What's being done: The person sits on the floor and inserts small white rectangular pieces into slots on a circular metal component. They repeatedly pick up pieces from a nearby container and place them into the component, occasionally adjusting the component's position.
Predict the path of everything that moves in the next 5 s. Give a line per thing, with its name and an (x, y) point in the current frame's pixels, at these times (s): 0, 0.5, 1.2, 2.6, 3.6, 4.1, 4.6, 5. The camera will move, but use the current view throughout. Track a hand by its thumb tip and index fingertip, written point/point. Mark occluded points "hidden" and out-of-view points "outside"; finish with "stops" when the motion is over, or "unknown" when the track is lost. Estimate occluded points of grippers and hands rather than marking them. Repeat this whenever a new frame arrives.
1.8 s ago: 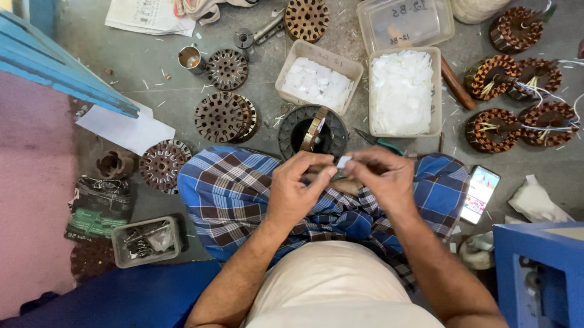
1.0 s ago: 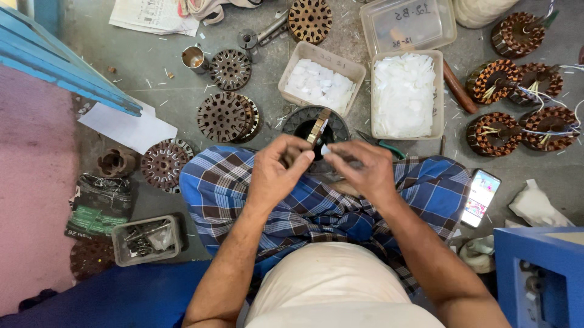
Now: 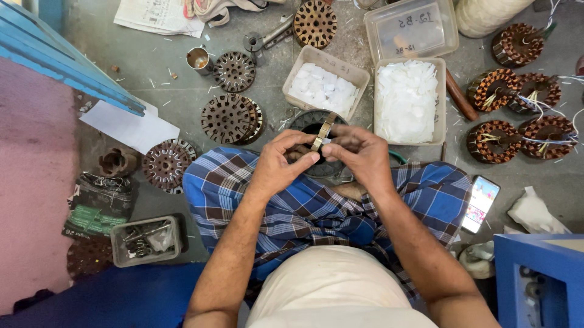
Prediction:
small white insulation piece: hidden hidden hidden hidden hidden hidden (343, 174) (332, 190)
left hand: (317, 156)/(315, 137) (315, 156)/(316, 138) (316, 157)/(317, 139) (314, 159)/(313, 138) (318, 155)/(309, 150) (314, 159)/(305, 144) (338, 180)/(337, 172) (329, 186)/(326, 185)
right hand: (331, 146)/(333, 132) (330, 144)/(329, 139) (329, 146)/(331, 140) (324, 150)/(325, 144) (396, 124)/(401, 110) (406, 117)/(412, 108) (352, 175)/(352, 168) (336, 202)/(335, 184)

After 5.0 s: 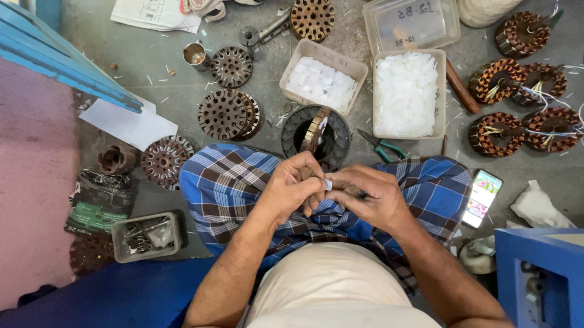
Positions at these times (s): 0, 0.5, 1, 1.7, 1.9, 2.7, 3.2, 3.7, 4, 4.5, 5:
small white insulation piece: (328, 184) (317, 136) (319, 136) (318, 136) hidden hidden hidden hidden hidden hidden hidden
left hand: (325, 181)/(322, 180) (307, 148)/(307, 131) (307, 150)/(308, 135) (308, 154)/(309, 137) (306, 152)/(309, 133) (307, 156)/(304, 132) (311, 150)/(306, 134) (327, 137)/(314, 121) (328, 132)/(315, 130) (327, 129)/(314, 131) (322, 151)/(310, 141)
right hand: (332, 197)/(331, 178) (323, 138)/(321, 132) (322, 134)/(322, 133) (323, 140)/(322, 134) (322, 140)/(322, 136) (327, 145)/(326, 134) (390, 117)/(395, 109) (401, 109)/(405, 105) (402, 111)/(407, 101) (398, 115)/(404, 109) (383, 137)/(386, 132)

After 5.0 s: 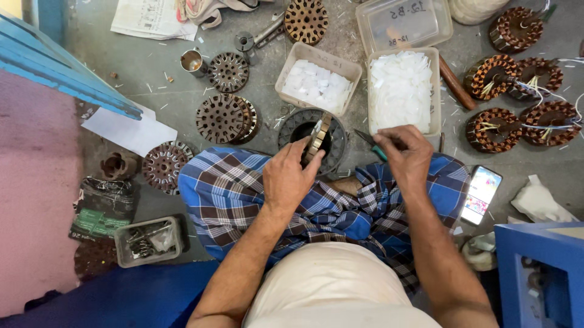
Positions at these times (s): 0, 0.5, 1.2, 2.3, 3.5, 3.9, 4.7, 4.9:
small white insulation piece: (375, 136) (360, 144) (334, 178) (324, 138) (321, 140) hidden hidden hidden
left hand: (318, 152)/(306, 142) (325, 155)/(307, 142) (327, 181)/(330, 171) (317, 149)/(315, 132) (315, 149)/(313, 133) (310, 153)/(307, 135) (313, 154)/(306, 144) (314, 155)/(307, 143)
right hand: (379, 137)/(382, 133) (365, 149)/(368, 141) (342, 182)/(341, 172) (329, 139)/(328, 133) (323, 138)/(325, 135) (319, 146)/(320, 138) (381, 119)/(387, 106) (377, 116)/(383, 110)

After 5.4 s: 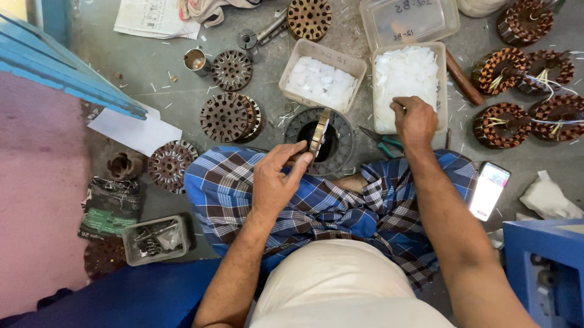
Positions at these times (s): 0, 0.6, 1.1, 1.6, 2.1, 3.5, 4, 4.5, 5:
small white insulation piece: (398, 106) (336, 167) (329, 182) (322, 142) (322, 138) hidden hidden hidden hidden
small white insulation piece: hidden hidden hidden hidden hidden hidden hidden (407, 99) (334, 166)
left hand: (309, 155)/(304, 143) (331, 173)/(331, 165) (326, 178)/(322, 179) (317, 159)/(311, 140) (316, 161)/(311, 142) (315, 158)/(310, 140) (317, 159)/(307, 145) (312, 159)/(303, 143) (330, 172)/(331, 166)
right hand: (392, 105)/(396, 101) (343, 171)/(345, 163) (335, 197)/(332, 176) (328, 147)/(327, 140) (326, 142)/(327, 136) (323, 150)/(322, 138) (389, 116)/(395, 107) (402, 103)/(408, 98) (336, 179)/(338, 169)

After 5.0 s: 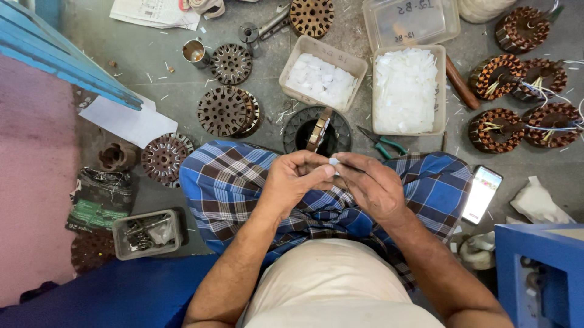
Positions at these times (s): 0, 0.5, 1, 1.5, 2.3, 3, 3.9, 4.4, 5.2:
slotted circular metal stator core: (318, 130) (318, 130) (319, 133) (313, 136) (313, 134) (312, 134) (312, 136) (309, 137) (309, 140)
small white insulation piece: (334, 162) (329, 183) (325, 151) (317, 140) (318, 138) hidden hidden hidden hidden
left hand: (330, 168)/(331, 162) (327, 180)/(325, 178) (314, 162)/(302, 151) (314, 157)/(310, 138) (312, 157)/(308, 137) (308, 159)/(305, 137) (313, 151)/(308, 141) (305, 158)/(297, 144) (311, 156)/(304, 135)
right hand: (336, 175)/(338, 165) (334, 178)/(334, 173) (331, 157)/(329, 148) (324, 144)/(325, 136) (325, 143)/(324, 138) (319, 147)/(317, 139) (388, 112)/(394, 101) (386, 120)/(390, 114) (390, 116)/(395, 113)

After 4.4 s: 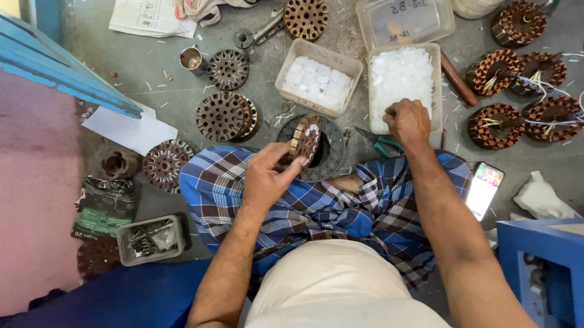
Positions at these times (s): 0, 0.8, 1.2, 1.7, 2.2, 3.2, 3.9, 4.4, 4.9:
small white insulation piece: hidden (390, 112) (354, 143) (333, 162) (317, 146) (321, 161) (323, 188) (317, 171) (312, 143)
left hand: (302, 160)/(294, 146) (308, 158)/(300, 138) (312, 164)/(299, 137) (293, 153)/(280, 134) (307, 159)/(298, 151) (303, 166)/(299, 158) (320, 189)/(319, 184) (308, 173)/(308, 169) (301, 159)/(301, 146)
right hand: (385, 118)/(389, 112) (388, 115)/(393, 111) (359, 149)/(359, 146) (340, 163)/(341, 162) (322, 150)/(324, 146) (326, 163)/(327, 159) (332, 185)/(331, 182) (323, 178)/(321, 165) (317, 148)/(315, 140)

